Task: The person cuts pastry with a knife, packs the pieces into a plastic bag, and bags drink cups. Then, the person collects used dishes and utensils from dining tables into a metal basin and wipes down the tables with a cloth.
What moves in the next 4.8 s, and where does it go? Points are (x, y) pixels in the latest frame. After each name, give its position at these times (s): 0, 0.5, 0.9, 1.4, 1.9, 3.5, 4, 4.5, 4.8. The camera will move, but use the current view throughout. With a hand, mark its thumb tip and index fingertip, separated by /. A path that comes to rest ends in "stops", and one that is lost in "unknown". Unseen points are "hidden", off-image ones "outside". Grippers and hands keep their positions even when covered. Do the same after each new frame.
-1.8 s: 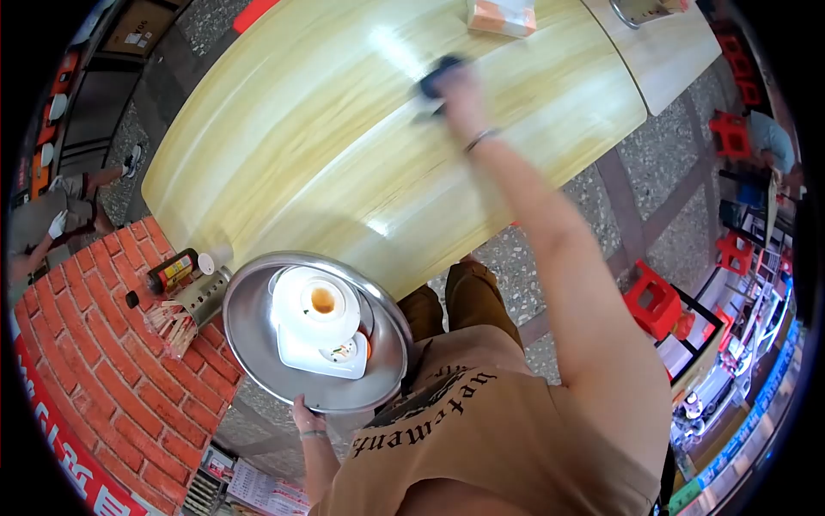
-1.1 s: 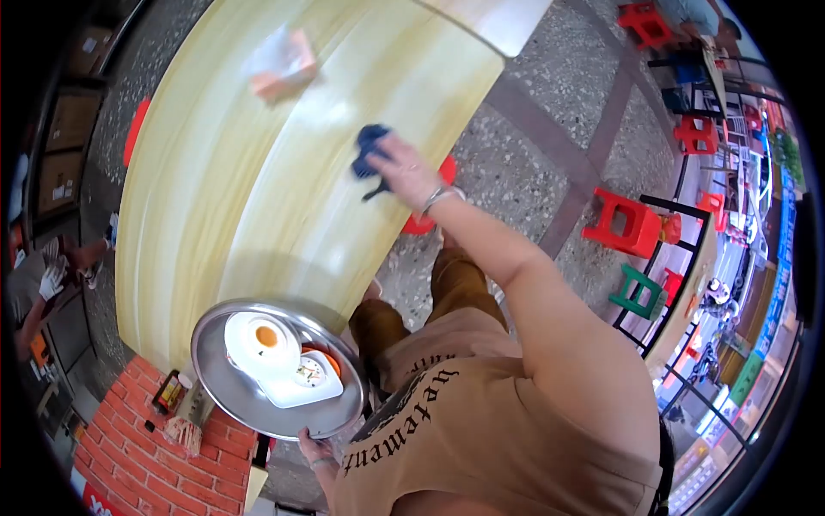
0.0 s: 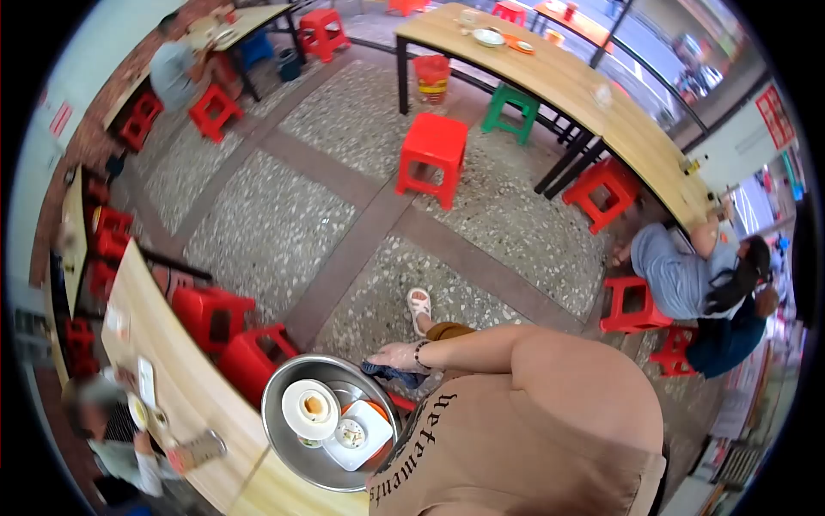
metal basin: (331, 423) (350, 198) (448, 92) (542, 91) (565, 97) (564, 78) stops
dark blue cloth: (392, 373) (423, 214) (496, 125) (563, 127) (580, 130) (510, 60) stops
white bowl: (487, 37) (487, 37) (487, 37) (487, 37) (487, 37) (566, 73) (576, 81) stops
wooden chopsticks: hidden (508, 41) (508, 41) (508, 41) (508, 41) (586, 71) (581, 52) (535, 38) (536, 52)
left hand: (361, 449)/(363, 445) (335, 247)/(335, 249) (409, 96)/(409, 100) (512, 73)/(510, 78) (499, 61)/(498, 62) (559, 56)/(561, 59) (510, 26)/(509, 26) (482, 32)/(481, 35) (471, 33)/(468, 34)
right hand: (367, 361)/(374, 370) (412, 183)/(413, 186) (494, 90)/(497, 98) (569, 94)/(571, 105) (595, 101)/(595, 113) (579, 79)/(575, 82) (580, 60)/(578, 61) (531, 42)/(531, 49) (528, 59)/(529, 63)

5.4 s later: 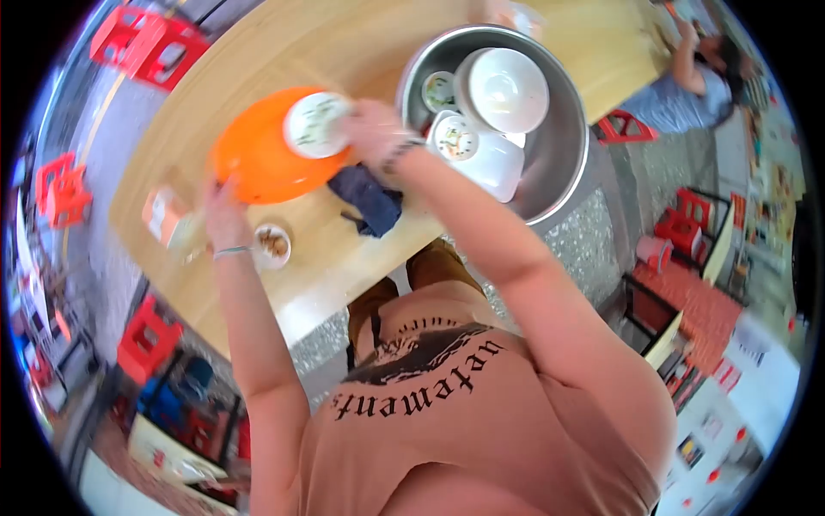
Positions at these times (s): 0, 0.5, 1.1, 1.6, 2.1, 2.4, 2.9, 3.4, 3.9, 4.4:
wooden chopsticks: (322, 88) (517, 150) (319, 231) (240, 253) (184, 303) (174, 320) (175, 323) (195, 290) hidden hidden
orange oval plate: (281, 146) (467, 163) stops
small white sauce dish with green herbs: (317, 125) (508, 155) stops
small white dish with brown leftovers: (271, 245) (271, 245) (268, 259) (192, 359) (182, 320) (176, 313) (177, 300) (192, 273) (191, 289) (166, 339)
crumpled white napkin: (243, 258) (243, 258) (243, 258) (238, 258) (184, 307) (171, 323) (178, 304) hidden hidden hidden
red and clear chopstick wrapper: (215, 258) (215, 258) (215, 258) (215, 258) (177, 300) (158, 304) hidden hidden hidden hidden
left hand: (237, 173)/(233, 163) (336, 209)/(329, 205) (270, 272)/(270, 269) (195, 366)/(197, 363) (183, 325)/(183, 322) (179, 318)/(179, 312) (178, 303)/(179, 298) (191, 271)/(193, 269) (186, 289)/(186, 287) (162, 345)/(163, 336)
right hand: (348, 127)/(356, 133) (535, 170)/(535, 172) (349, 252)/(357, 248) (268, 270)/(273, 266) (208, 313)/(215, 309) (195, 329)/(202, 329) (193, 334)/(200, 334) (209, 299)/(215, 301) (189, 284)/(200, 278) (277, 257)/(283, 240)

